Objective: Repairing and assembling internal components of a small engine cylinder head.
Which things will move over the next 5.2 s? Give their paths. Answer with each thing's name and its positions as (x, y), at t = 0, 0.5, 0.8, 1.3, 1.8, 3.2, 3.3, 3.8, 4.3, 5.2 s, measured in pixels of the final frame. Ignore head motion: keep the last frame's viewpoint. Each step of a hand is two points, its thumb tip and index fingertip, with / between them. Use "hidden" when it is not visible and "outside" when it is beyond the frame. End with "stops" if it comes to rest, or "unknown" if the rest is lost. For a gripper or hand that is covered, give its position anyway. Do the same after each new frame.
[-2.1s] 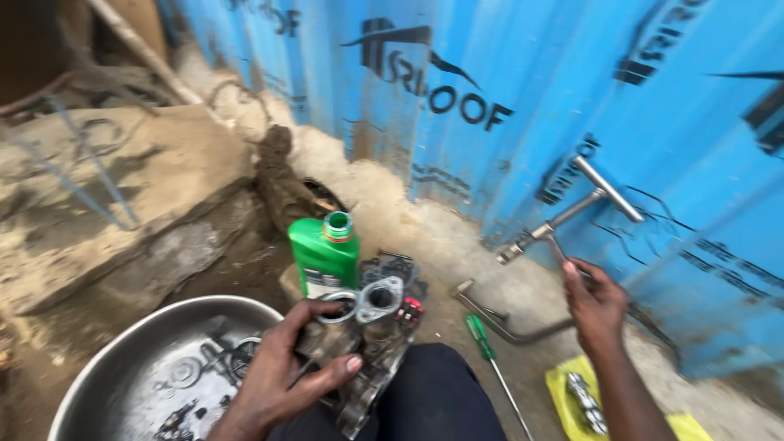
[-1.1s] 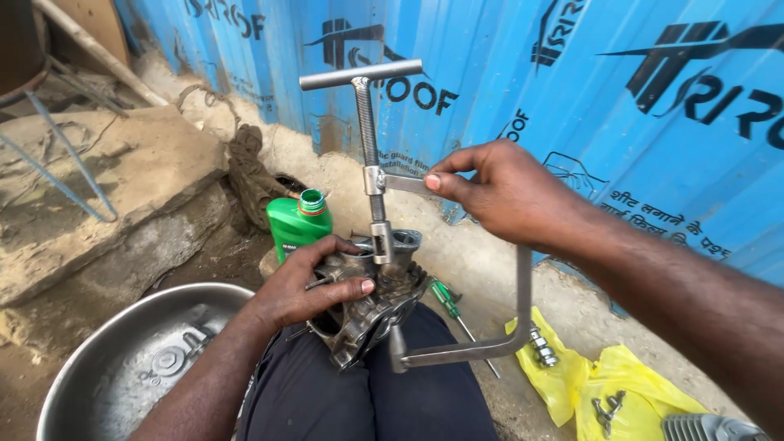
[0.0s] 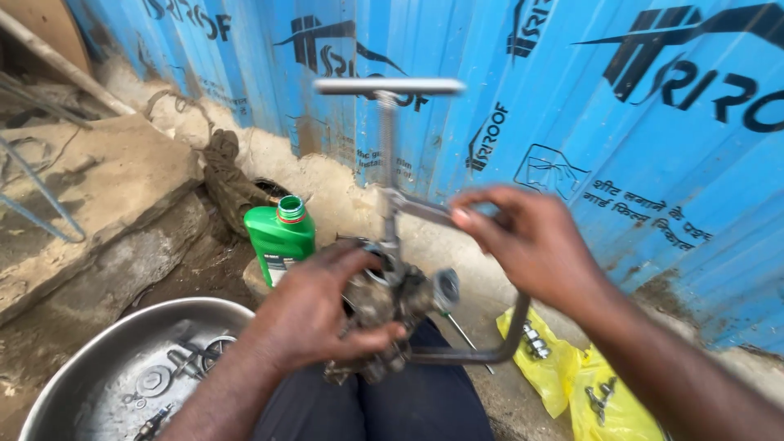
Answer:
steel valve spring compressor with T-handle: (394, 203) (460, 293) (459, 317) (464, 319) (461, 313) (464, 306) (461, 299) (455, 298) (459, 296) (444, 309)
small engine cylinder head: (380, 309) (383, 332) (376, 341) stops
left hand: (398, 338)/(373, 259) (408, 386)/(395, 324) (415, 397)/(400, 335) (421, 400)/(405, 338) (423, 396)/(405, 334) (422, 396)/(408, 334) (422, 393)/(409, 332) (420, 396)/(407, 334) (419, 396)/(409, 340) (418, 393)/(406, 304)
right hand: (458, 223)/(457, 211) (502, 313)/(515, 247) (502, 308)/(519, 276) (502, 299)/(513, 279) (501, 300)/(513, 260) (500, 286)/(532, 229) (503, 283)/(515, 232) (500, 283)/(502, 235) (500, 274)/(505, 235) (481, 288)/(493, 245)

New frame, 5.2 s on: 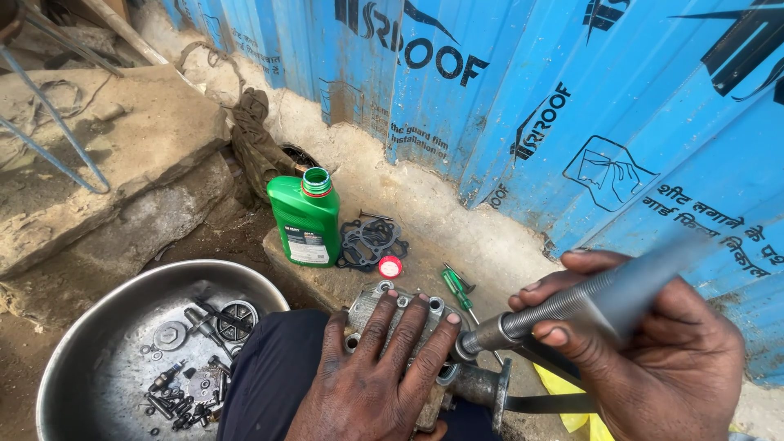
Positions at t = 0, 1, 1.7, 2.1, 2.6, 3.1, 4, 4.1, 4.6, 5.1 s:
steel valve spring compressor with T-handle: (497, 333) (489, 339) (481, 336) (488, 331) (489, 324) (487, 322) (475, 321) (472, 318) (490, 323) (494, 342)
left hand: (448, 413)/(445, 313) (452, 419)/(443, 312) (445, 424)/(444, 309) (445, 420)/(441, 307) (425, 398)/(436, 305) (456, 417)/(437, 314) (452, 365)/(435, 312) (454, 366)/(438, 313) (455, 366)/(445, 328) (450, 368)/(443, 333)
right hand: (549, 316)/(569, 264) (557, 340)/(558, 294) (524, 340)/(544, 301) (544, 327)/(533, 294) (505, 315)/(534, 272) (503, 309)/(532, 264) (577, 304)/(513, 278) (577, 301)/(513, 263) (640, 300)/(616, 281) (637, 319)/(605, 293)

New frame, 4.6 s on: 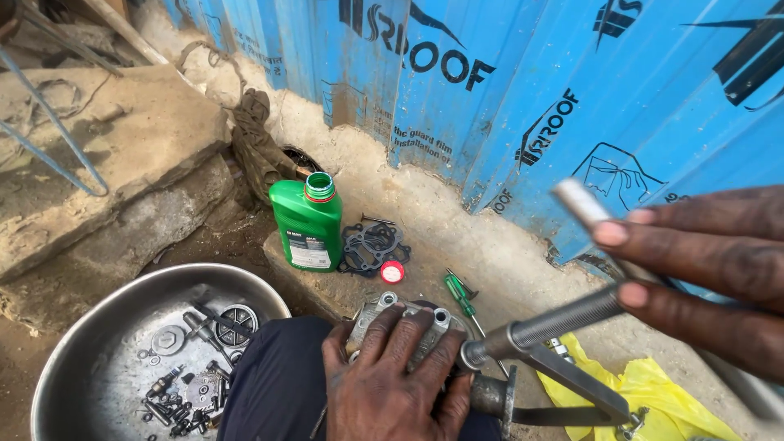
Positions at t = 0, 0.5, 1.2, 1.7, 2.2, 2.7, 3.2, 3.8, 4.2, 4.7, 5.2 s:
steel valve spring compressor with T-handle: (505, 342) (507, 360) (522, 370) (508, 354) (506, 346) (498, 339) (501, 336) (501, 337) (486, 329) stops
left hand: (468, 386)/(458, 345) (463, 387)/(455, 350) (457, 390)/(461, 349) (454, 389)/(461, 345) (456, 393)/(457, 338) (455, 377)/(452, 331) (455, 379)/(448, 328) (469, 409)/(449, 324) (463, 386)/(448, 322) (458, 374)/(447, 324) (451, 374)/(444, 324)
right hand: (663, 321)/(639, 302) (657, 339)/(625, 312) (662, 336)/(660, 290) (662, 326)/(633, 288) (606, 321)/(554, 225) (623, 325)/(560, 270) (617, 283)/(530, 261) (619, 267)/(537, 237) (603, 294)/(538, 250) (618, 300)/(552, 266) (589, 293)/(536, 257)

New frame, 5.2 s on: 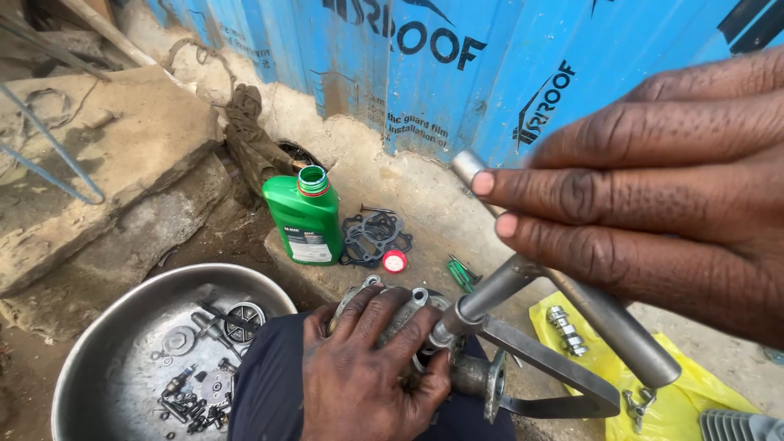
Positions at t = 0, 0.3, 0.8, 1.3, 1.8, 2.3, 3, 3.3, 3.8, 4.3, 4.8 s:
steel valve spring compressor with T-handle: (466, 316) (460, 319) (462, 312) (454, 312) (447, 315) (451, 315) (449, 313) (441, 313) (445, 315) (440, 316) (438, 308)
right hand: (565, 270)/(508, 235) (539, 289)/(496, 240) (588, 249)/(513, 206) (564, 240)/(480, 233) (557, 232)/(462, 231) (534, 274)/(477, 232) (513, 285)/(473, 227) (525, 237)/(431, 214) (481, 250)/(559, 250) (541, 287)/(503, 205) (518, 287)/(546, 232)

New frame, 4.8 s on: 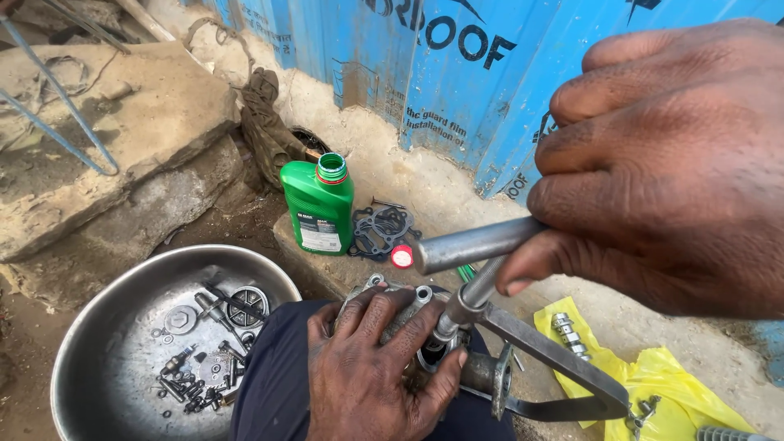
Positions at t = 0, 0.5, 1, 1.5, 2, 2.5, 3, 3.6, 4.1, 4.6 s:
steel valve spring compressor with T-handle: (467, 307) (461, 311) (464, 319) (456, 318) (450, 318) (463, 309) (458, 316) (453, 313) (456, 319) (448, 319)
small engine cylinder head: (402, 348) (399, 350) (406, 356) (406, 365) (401, 370) (408, 365) (407, 368) (402, 370) (404, 370) (396, 377)
left hand: (458, 361)/(437, 307) (453, 373)/(432, 308) (460, 398)/(429, 314) (438, 349)/(438, 317) (435, 355)/(443, 324) (439, 347)/(449, 315) (438, 351)/(443, 320) (432, 351)/(439, 320) stops
right hand: (556, 292)/(587, 238) (556, 296)/(565, 227) (560, 319)/(558, 240) (546, 313)/(553, 237) (529, 306)/(533, 240) unknown

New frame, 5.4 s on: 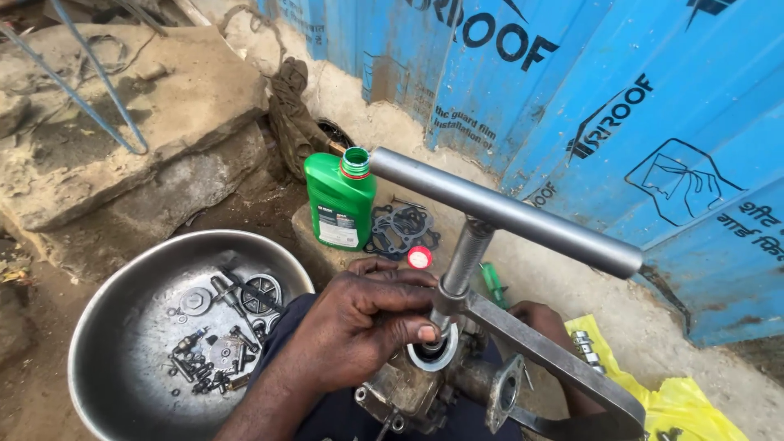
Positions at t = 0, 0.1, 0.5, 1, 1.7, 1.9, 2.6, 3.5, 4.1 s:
steel valve spring compressor with T-handle: (453, 299) (453, 301) (455, 296) (462, 298) (464, 301) (467, 301) (469, 306) (472, 320) (474, 319)
small engine cylinder head: (413, 365) (414, 365) (412, 362) (406, 369) (401, 380) (402, 381) (402, 384) (418, 360) (411, 354)
green-handled screwdriver: (500, 298) (524, 295) (657, 340) (557, 418) (560, 415) (556, 415) (579, 422) (603, 414) (559, 212)
left hand: (438, 341)/(451, 309) (440, 343)/(450, 310) (439, 339)/(449, 308) (443, 341)/(447, 312) (438, 343)/(441, 317) (437, 345)/(444, 317) (439, 349)/(447, 321) (436, 400)/(452, 322) (437, 399)/(456, 302)
right hand: (512, 327)/(513, 320) (525, 323)/(524, 314) (597, 379)/(600, 361) (597, 397)/(595, 394) (526, 389)/(558, 378) (514, 384)/(549, 379) (539, 391)/(567, 386) (596, 363)/(582, 374) (548, 215)/(546, 210)

